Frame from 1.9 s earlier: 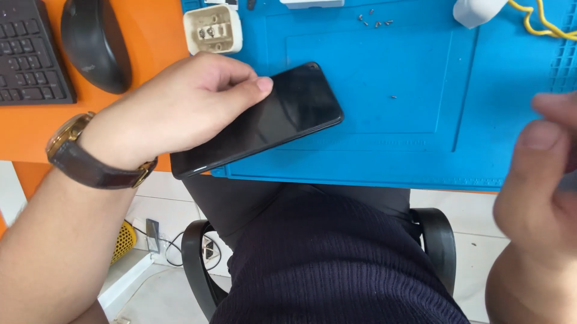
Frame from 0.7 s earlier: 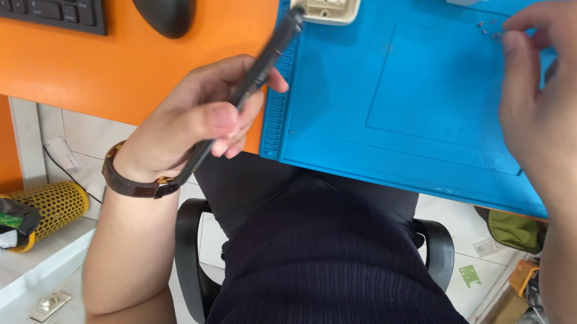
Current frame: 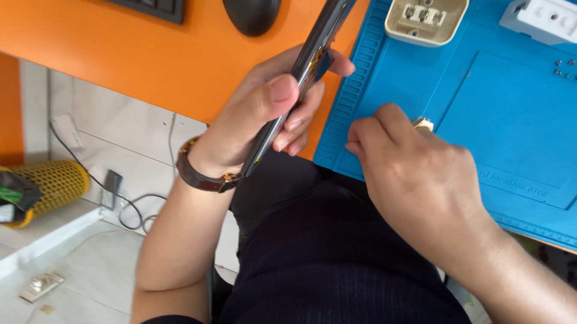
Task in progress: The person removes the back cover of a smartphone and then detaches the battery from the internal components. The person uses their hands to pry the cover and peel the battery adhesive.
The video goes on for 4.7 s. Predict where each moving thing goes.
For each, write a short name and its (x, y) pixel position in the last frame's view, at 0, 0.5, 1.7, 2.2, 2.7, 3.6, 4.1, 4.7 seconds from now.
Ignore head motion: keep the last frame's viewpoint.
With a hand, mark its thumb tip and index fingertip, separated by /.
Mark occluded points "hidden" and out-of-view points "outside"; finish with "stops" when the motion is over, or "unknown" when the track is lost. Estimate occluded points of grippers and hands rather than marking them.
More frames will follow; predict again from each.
black smartphone: (300, 83) (394, 131) (421, 167) (419, 169) (417, 170) (429, 178) (421, 177) (431, 191)
left hand: (290, 86)/(351, 69) (370, 120)/(437, 166) (411, 139)/(469, 190) (409, 141)/(469, 191) (409, 142)/(469, 191) (427, 151)/(441, 214) (411, 152)/(459, 199) (438, 174)/(465, 208)
right hand: (355, 136)/(364, 143) outside (517, 106)/(500, 89) outside (474, 125)/(515, 106) (486, 139)/(498, 123) outside (494, 136)/(562, 111)

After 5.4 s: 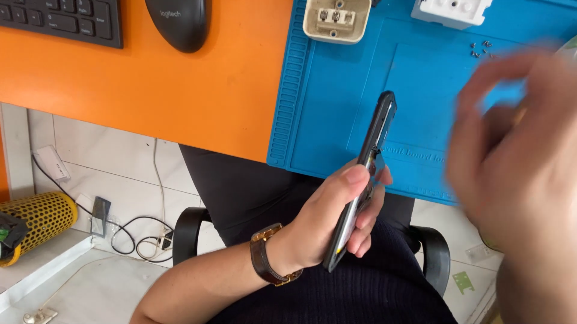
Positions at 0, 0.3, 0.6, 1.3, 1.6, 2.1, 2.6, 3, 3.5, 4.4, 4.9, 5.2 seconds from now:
black smartphone: (362, 180) (363, 184) (359, 179) (356, 176) (359, 178) (349, 170) (346, 168) (346, 169) (345, 171) (360, 181) (366, 187) (360, 185)
left hand: (362, 169)/(393, 186) (364, 172)/(394, 188) (354, 164)/(394, 186) (349, 159)/(367, 207) (355, 163)/(359, 220) (336, 151)/(387, 183) (331, 148)/(385, 184) (332, 148)/(379, 186) (327, 149)/(380, 187) (360, 170)/(361, 219) (368, 181)/(385, 194) (360, 174)/(391, 187)
right hand: (482, 91)/(476, 90) (523, 44)/(505, 14) (445, 103)/(474, 77) (387, 145)/(413, 137) (393, 161)/(393, 155) (508, 52)/(513, 25) (401, 152)/(401, 143) (390, 152)/(383, 135) (517, 39)/outside (389, 144)/(399, 135) (399, 163)/(397, 163) (406, 169)/(443, 115)

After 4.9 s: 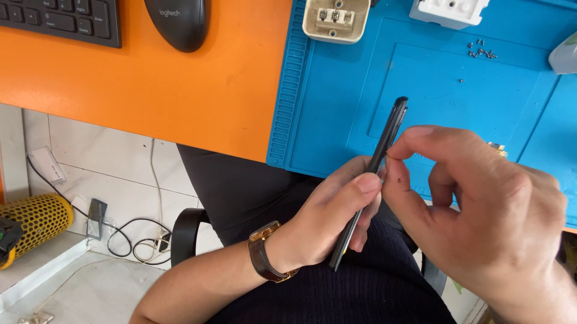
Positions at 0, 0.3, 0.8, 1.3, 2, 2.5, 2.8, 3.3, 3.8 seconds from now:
black smartphone: (370, 183) (363, 180) (367, 181) (360, 178) (338, 165) (360, 141) (349, 135) (393, 63) (452, 112)
left hand: (372, 176)/(387, 190) (364, 169)/(394, 182) (370, 173)/(393, 183) (360, 167)/(384, 187) (313, 147)/(375, 180) (353, 163)/(400, 118) (354, 179)/(369, 76) (416, 161)/(408, 7) (423, 157)/(490, 38)
right hand: (402, 158)/(401, 159) (410, 164)/(449, 109) (397, 139)/(405, 142) (409, 156)/(407, 167) (508, 46)/(509, 10) outside unknown

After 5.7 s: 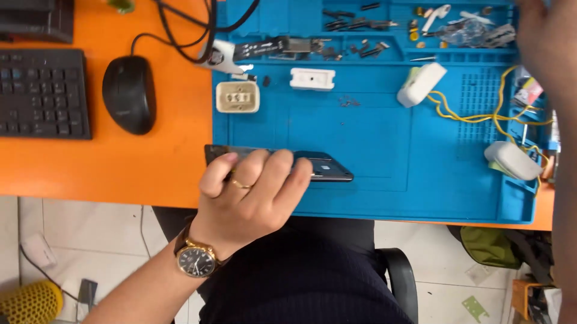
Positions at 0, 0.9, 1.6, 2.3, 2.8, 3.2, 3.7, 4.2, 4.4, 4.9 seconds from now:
black smartphone: (278, 165) (274, 151) (275, 150) (287, 141) (317, 133) (311, 125) (295, 139) (232, 175) (215, 183) (264, 179)
metal SIM ejector pin: hidden (353, 170) (361, 167) (389, 158) (389, 158) (389, 158) (389, 158) (389, 158) (389, 158) (382, 158)
black SIM card tray: hidden hidden hidden hidden hidden hidden (401, 147) (337, 116) (345, 92) (341, 97)
left hand: (288, 157)/(293, 172) (299, 140)/(293, 161) (304, 134)/(296, 160) (330, 126)/(322, 160) (362, 123)/(342, 171) (354, 117)/(341, 169) (332, 113)/(330, 147) (233, 162)/(252, 180) (219, 172)/(232, 188) (274, 174)/(274, 183)
right hand: outside/(533, 4) (351, 163)/(348, 169) (365, 161)/(360, 166) (363, 167)/(362, 170) (397, 165)/(394, 179) (403, 162)/(394, 164) (407, 147)/(406, 144) (339, 113)/(341, 106) (340, 95)/(342, 80) (381, 165)/(384, 159)

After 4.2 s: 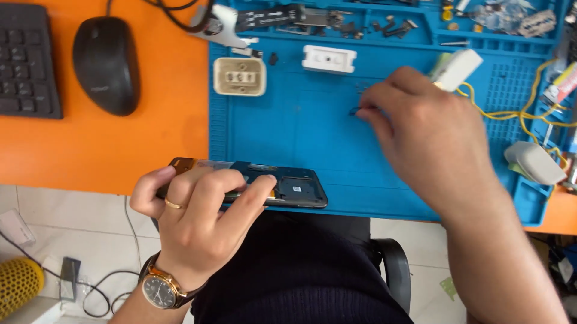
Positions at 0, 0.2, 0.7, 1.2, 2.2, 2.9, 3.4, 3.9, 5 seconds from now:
black smartphone: (245, 183) (227, 192) (285, 191) (310, 189) (309, 196) (314, 187) (316, 186) (268, 190) (307, 195)
metal SIM ejector pin: (410, 161) (410, 161) (404, 161) (409, 162) (449, 68) stops
black SIM card tray: (357, 112) (368, 85) (361, 91) stops
left hand: (247, 168)/(267, 187) (232, 181)/(245, 197) (301, 189)/(295, 194) (330, 190)/(321, 180) (296, 188)/(291, 175) (291, 184)/(274, 176) (282, 178)/(265, 180) (278, 184)/(272, 177) (281, 182)/(267, 179)
right hand: (365, 111)/(367, 103) (368, 90)/(372, 73) (407, 172)/(411, 165) (414, 169)/(419, 163) (415, 163)/(401, 153) (400, 235)/(376, 195) (404, 238)/(377, 196) (274, 193)/(286, 206) (380, 239)/(350, 200)

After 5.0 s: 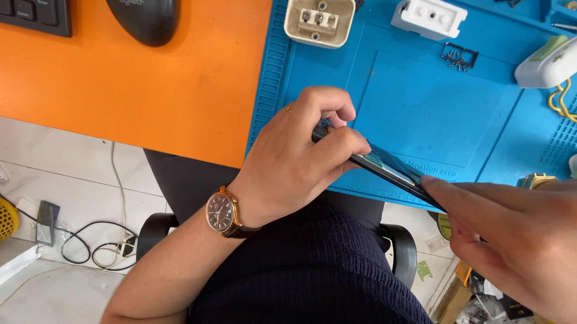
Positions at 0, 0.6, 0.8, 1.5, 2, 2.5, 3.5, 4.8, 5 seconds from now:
black smartphone: (383, 168) (378, 167) (380, 164) (378, 168) (378, 166) (376, 165) (389, 161) (417, 174) (412, 173)
left hand: (356, 149)/(356, 144) (353, 147)/(360, 144) (351, 148)/(360, 143) (340, 141)/(359, 143) (347, 143)/(362, 143) (347, 146)/(359, 144) (365, 132)/(371, 137) (394, 151)/(387, 130) (396, 155)/(389, 131)
right hand: (454, 226)/(426, 180) (450, 226)/(433, 180) (456, 234)/(435, 178) (455, 221)/(426, 180) (452, 207)/(486, 224) (461, 220)/(439, 187) (462, 221)/(451, 193) (474, 214)/(461, 191) (468, 227)/(459, 196)

